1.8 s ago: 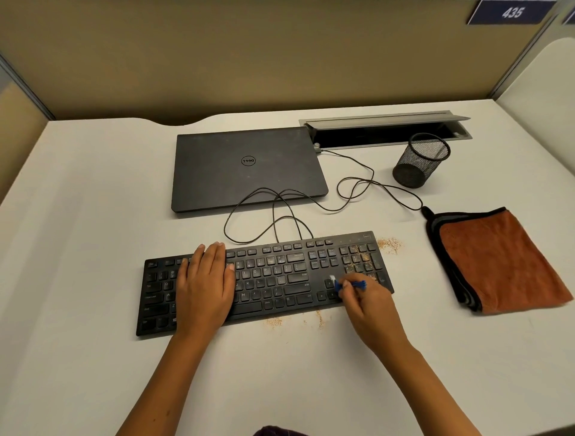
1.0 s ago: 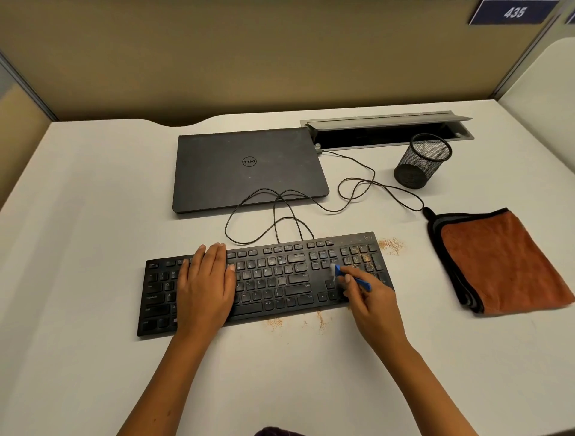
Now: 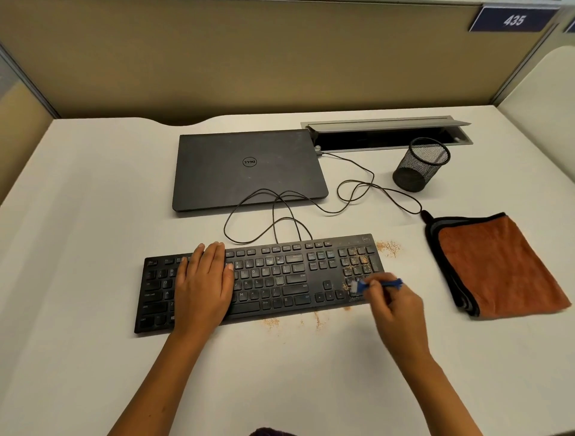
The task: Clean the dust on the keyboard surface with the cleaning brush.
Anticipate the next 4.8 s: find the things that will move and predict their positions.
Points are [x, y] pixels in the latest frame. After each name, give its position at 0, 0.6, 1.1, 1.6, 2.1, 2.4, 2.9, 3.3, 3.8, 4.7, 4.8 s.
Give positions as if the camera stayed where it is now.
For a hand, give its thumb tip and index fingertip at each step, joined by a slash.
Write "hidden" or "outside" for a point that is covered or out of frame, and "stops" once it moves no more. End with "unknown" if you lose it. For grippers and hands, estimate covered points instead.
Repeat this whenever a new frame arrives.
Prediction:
small blue cleaning brush: [376, 285] [373, 292] [382, 284] [362, 243] [392, 232] [366, 255] [395, 248] [380, 266] [371, 276] [384, 294] [405, 290]
right hand: [373, 282]/[363, 284] [370, 286]/[363, 296] [380, 274]/[372, 283] [361, 238]/[356, 243] [387, 228]/[381, 234] [365, 253]/[359, 254] [389, 245]/[384, 249] [384, 262]/[378, 262] [369, 275]/[362, 274] [387, 295]/[381, 288] [406, 290]/[400, 286]

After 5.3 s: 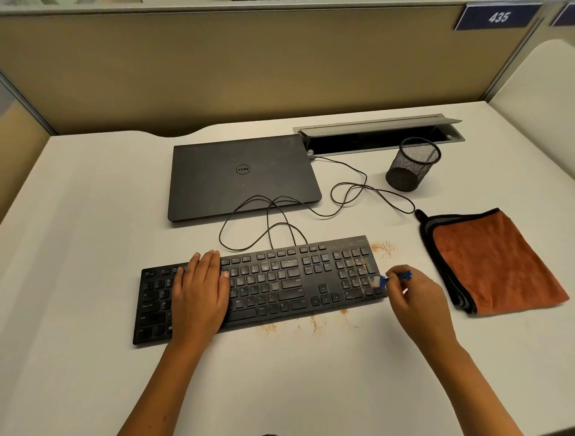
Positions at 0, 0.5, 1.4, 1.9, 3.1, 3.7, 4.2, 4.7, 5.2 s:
small blue cleaning brush: [392, 279] [383, 284] [404, 288] [408, 266] [410, 275] [406, 286] [365, 248] [361, 246] [372, 241]
left hand: [222, 273]/[214, 256] [223, 273]/[213, 257] [222, 273]/[214, 257] [223, 273]/[213, 257] [223, 272]/[214, 256] [223, 273]/[215, 257] [223, 273]/[215, 258] [261, 276]/[247, 256] [284, 272]/[269, 253]
right hand: [391, 276]/[385, 276] [383, 284]/[376, 279] [399, 288]/[392, 287] [411, 265]/[402, 261] [412, 267]/[400, 275] [406, 279]/[397, 288] [363, 247]/[359, 242] [361, 241]/[354, 246] [370, 239]/[360, 242]

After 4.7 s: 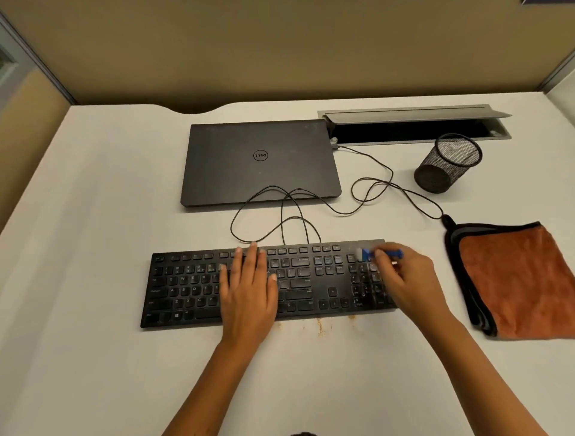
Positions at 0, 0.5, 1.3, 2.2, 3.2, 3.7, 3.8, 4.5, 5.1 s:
small blue cleaning brush: [379, 254] [392, 251] [395, 290] [392, 301] [397, 272] [398, 263] [398, 275] [412, 293] [408, 292]
left hand: [270, 274]/[258, 251] [294, 271]/[281, 249] stops
right hand: [381, 250]/[372, 253] [390, 249]/[379, 249] [397, 280]/[394, 298] [393, 294]/[388, 308] [397, 266]/[394, 281] [396, 260]/[390, 274] [398, 265]/[395, 283] [412, 285]/[402, 296] [407, 291]/[395, 295]

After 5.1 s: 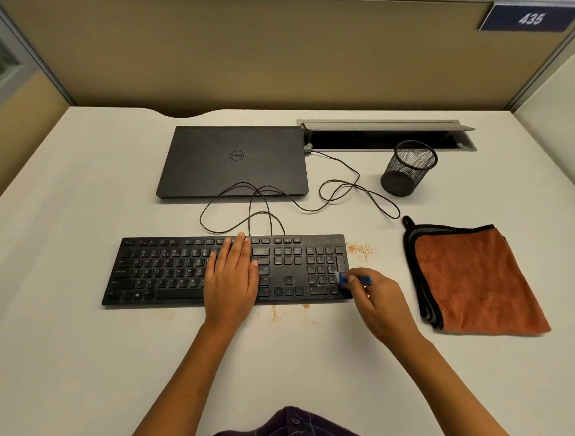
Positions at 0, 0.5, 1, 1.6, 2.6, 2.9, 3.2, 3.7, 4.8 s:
small blue cleaning brush: [354, 280] [323, 283] [325, 285] [320, 281] [320, 271] [317, 270] [316, 282] [316, 280] [343, 244]
right hand: [352, 277]/[343, 283] [325, 279]/[315, 284] [322, 285]/[315, 288] [318, 273]/[314, 279] [318, 268]/[313, 273] [316, 268]/[310, 271] [314, 271]/[312, 280] [315, 275]/[311, 282] [336, 246]/[330, 247]

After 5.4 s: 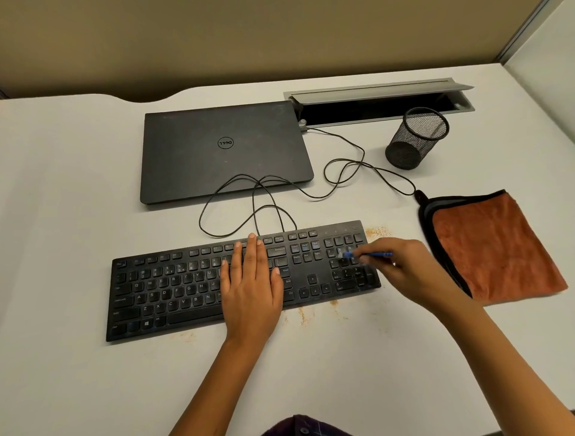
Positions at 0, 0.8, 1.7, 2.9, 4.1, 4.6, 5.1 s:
small blue cleaning brush: [365, 254] [371, 241] [372, 264] [398, 276] [402, 289] [385, 299] [408, 278]
right hand: [366, 257]/[356, 253] [368, 241]/[358, 238] [374, 267]/[363, 260] [397, 281]/[390, 274] [404, 288]/[392, 290] [389, 303]/[377, 295] [410, 272]/[395, 276]

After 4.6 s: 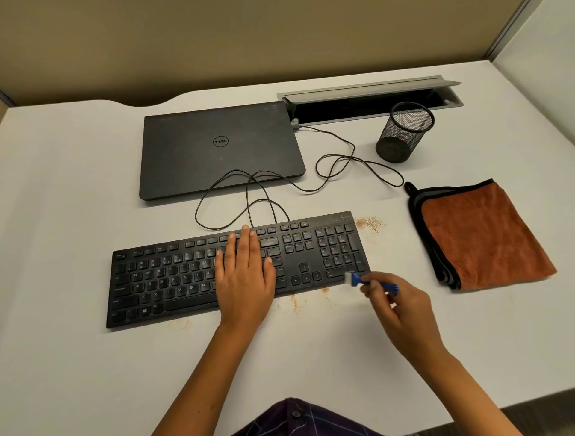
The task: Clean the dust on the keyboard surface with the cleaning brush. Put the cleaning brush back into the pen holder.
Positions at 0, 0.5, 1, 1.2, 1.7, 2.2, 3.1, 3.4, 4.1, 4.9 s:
small blue cleaning brush: [372, 283] [394, 262] [389, 261] [381, 273] [369, 273] [352, 241] [425, 205] [407, 202] [402, 207] [402, 207]
orange cloth with black trim: [477, 236] [477, 236] [477, 236] [477, 236] [477, 236] [477, 236] [477, 236] [477, 236] [478, 235] [493, 223]
left hand: [265, 257]/[249, 234] [265, 257]/[249, 234] [265, 257]/[249, 234] [265, 257]/[248, 235] [265, 257]/[249, 234] [265, 257]/[249, 234] [266, 256]/[250, 236] [274, 251]/[259, 234] stops
right hand: [375, 285]/[365, 280] [395, 255]/[381, 260] [387, 250]/[377, 260] [377, 269]/[365, 272] [368, 276]/[358, 270] [354, 234]/[344, 240] [421, 204]/[418, 196] [408, 203]/[403, 198] [446, 232]/[476, 204] [510, 215]/[520, 211]

